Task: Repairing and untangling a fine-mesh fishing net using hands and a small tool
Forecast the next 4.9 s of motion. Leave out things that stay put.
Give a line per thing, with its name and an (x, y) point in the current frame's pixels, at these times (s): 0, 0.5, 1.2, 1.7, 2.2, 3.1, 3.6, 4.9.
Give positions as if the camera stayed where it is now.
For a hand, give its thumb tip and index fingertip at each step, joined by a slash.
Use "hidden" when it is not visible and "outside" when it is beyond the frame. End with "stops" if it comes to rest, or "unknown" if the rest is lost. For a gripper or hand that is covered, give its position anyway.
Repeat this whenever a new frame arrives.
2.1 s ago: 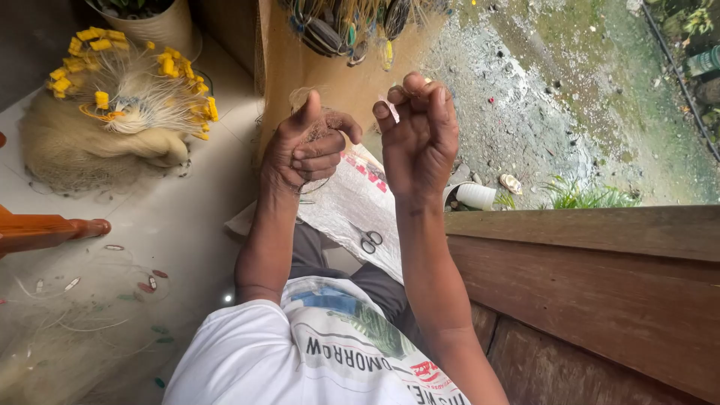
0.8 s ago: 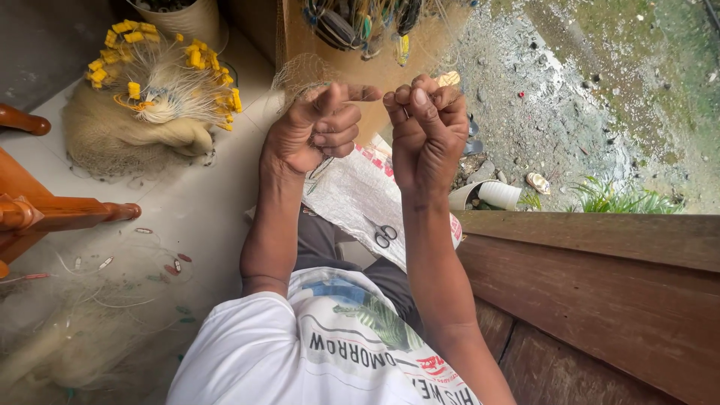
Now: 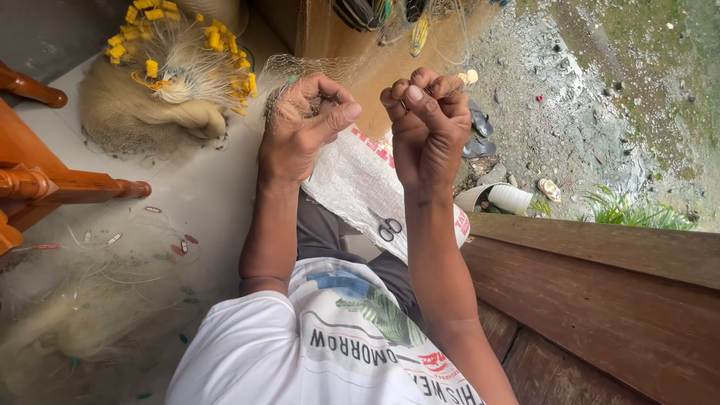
tan fine-mesh fishing net: (326, 65) (308, 76) (307, 76) (317, 81) (324, 82) (321, 76) (310, 85) (364, 90)
small pale pink netting shuttle: (403, 105) (384, 117) (381, 118) (384, 116) (388, 113) (398, 111) (397, 118) (444, 104)
left hand: (358, 105)/(346, 108) (353, 119)/(347, 118) (338, 110)/(334, 110) (328, 110)/(321, 107) (319, 99)/(310, 99) (354, 81)/(320, 83) (358, 110)/(323, 95) (384, 97)/(388, 86)
right hand: (410, 94)/(436, 97) (398, 100)/(416, 83) (381, 103)/(394, 85) (437, 98)/(441, 92) (428, 99)/(433, 94) (430, 102)/(440, 98) (436, 104)/(440, 100) (463, 121)/(466, 121)

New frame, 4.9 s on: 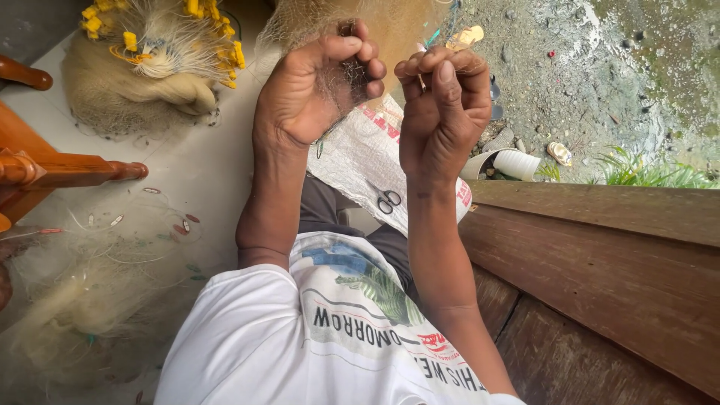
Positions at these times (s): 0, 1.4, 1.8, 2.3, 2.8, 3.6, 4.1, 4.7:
tan fine-mesh fishing net: (332, 39) (288, 28) (301, 16) (291, 11) (317, 10) (332, 31) (343, 20) (382, 11)
small pale pink netting shuttle: (422, 49) hidden (411, 58) (410, 42) (410, 25) hidden hidden hidden
left hand: (357, 47)/(362, 35) (310, 54)/(314, 45) (332, 56)/(335, 44) (332, 51)/(336, 37) (347, 11)/(364, 10) (339, 42)/(324, 43) (300, 40)/(294, 47) (317, 45)/(308, 52)
right hand: (444, 69)/(448, 70) (389, 87)/(394, 92) (460, 108)/(470, 101) (382, 19)/(394, 31) (406, 36)/(417, 43) (471, 32)/(484, 16) (485, 27)/(482, 22) outside

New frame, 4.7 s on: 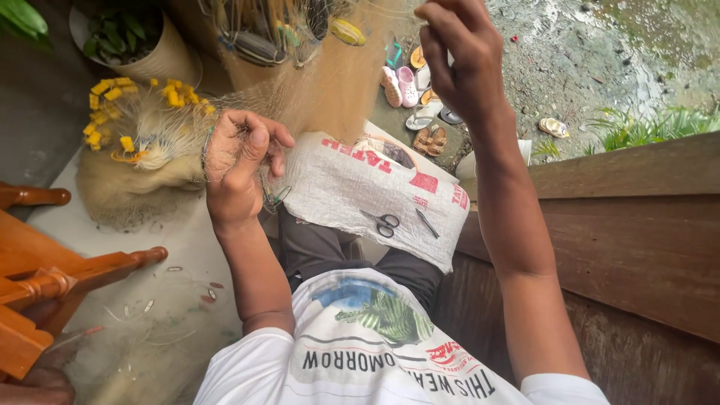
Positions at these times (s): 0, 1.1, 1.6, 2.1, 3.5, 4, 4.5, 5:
tan fine-mesh fishing net: (309, 84) (298, 88) (296, 87) (303, 79) (294, 89) (280, 95) (280, 98) (287, 95)
left hand: (262, 128)/(258, 133) (250, 131)/(248, 132) (231, 136)/(231, 139) (260, 122)/(258, 128) (241, 135)/(239, 140) (231, 137)/(231, 141) (201, 137)/(203, 141) (199, 139)/(200, 143)

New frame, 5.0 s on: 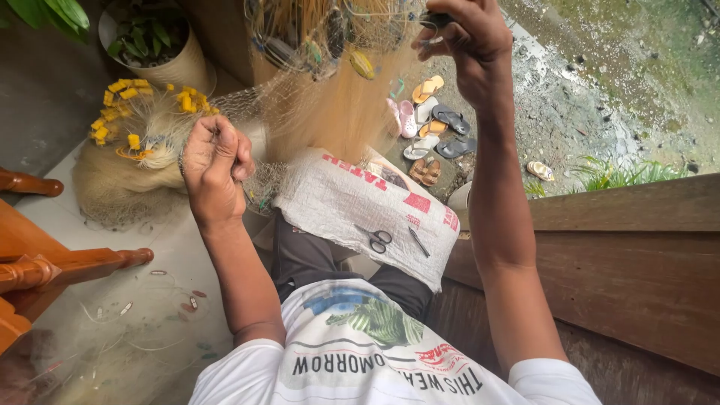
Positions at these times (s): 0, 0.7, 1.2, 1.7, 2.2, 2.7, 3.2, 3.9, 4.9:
tan fine-mesh fishing net: (315, 96) (311, 94) (305, 95) (307, 99) (298, 98) (299, 115) (307, 111) (367, 105) (297, 98)
left hand: (228, 127)/(227, 132) (232, 134)/(231, 139) (223, 135)/(222, 137) (221, 137)/(221, 143) (233, 145)/(238, 150) (267, 154)/(286, 161) (261, 145)/(329, 116) (340, 106)/(368, 112) (309, 121)/(261, 113)
right hand: (443, 25)/(435, 4) (430, 17)/outside (412, 28)/(411, 25) (397, 67)/(406, 54) (315, 174)/(311, 156) (291, 177)/(289, 169) (304, 194)/(302, 186) (362, 188)/(358, 179) (316, 181)/(314, 172)

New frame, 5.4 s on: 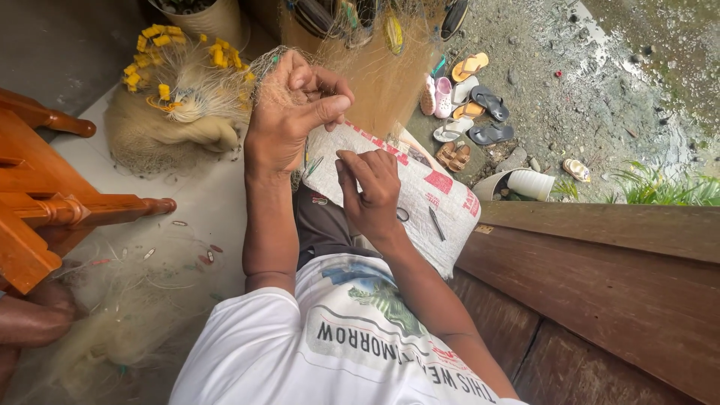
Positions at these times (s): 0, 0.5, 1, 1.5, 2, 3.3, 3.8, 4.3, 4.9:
tan fine-mesh fishing net: (326, 65) (326, 62) (332, 67) (367, 106) (353, 93) (327, 69) (329, 67) (336, 70) (341, 75)
slim dark netting needle: (436, 224) (436, 224) (436, 224) (436, 224) (437, 226) (371, 111) (378, 97) (372, 143) (457, 167)
left hand: (346, 101)/(299, 86) (346, 89)/(302, 83) (350, 87)/(303, 85) (347, 84)/(308, 77) (347, 82)/(301, 84) (356, 80)/(306, 78) (356, 81)/(304, 77) (349, 79)/(305, 76) (348, 85)/(306, 79)
right hand: (341, 162)/(340, 153) (345, 164)/(343, 156) (345, 170)/(345, 161) (457, 206)/(456, 201) (434, 228)/(443, 221) (374, 118)/(372, 114) (386, 108)/(369, 104) (395, 140)/(386, 122) (467, 171)/(462, 165)

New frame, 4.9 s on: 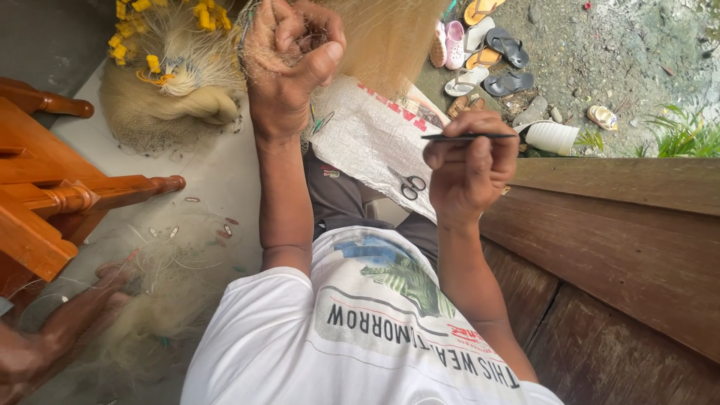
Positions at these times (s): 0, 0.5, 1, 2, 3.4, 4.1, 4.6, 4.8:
tan fine-mesh fishing net: (326, 34) (309, 39) (307, 44) (306, 56) (284, 37) (278, 39) (282, 34) (288, 32)
slim dark netting needle: (469, 137) (512, 174) (529, 185) (548, 194) (371, 54) (357, 52) (342, 45) (339, 84)
left hand: (336, 46)/(286, 42) (339, 47)/(291, 48) (339, 48)/(306, 50) (342, 51)/(294, 53) (342, 62)/(292, 56) (340, 62)/(296, 57) (342, 49)/(304, 49) (344, 51)/(315, 48)
right hand: (480, 141)/(474, 134) (529, 176)/(519, 173) (547, 187)/(533, 183) (565, 198)/(557, 191) (377, 57)/(377, 59) (373, 51)/(372, 45) (338, 52)/(335, 32) (331, 124)/(320, 120)

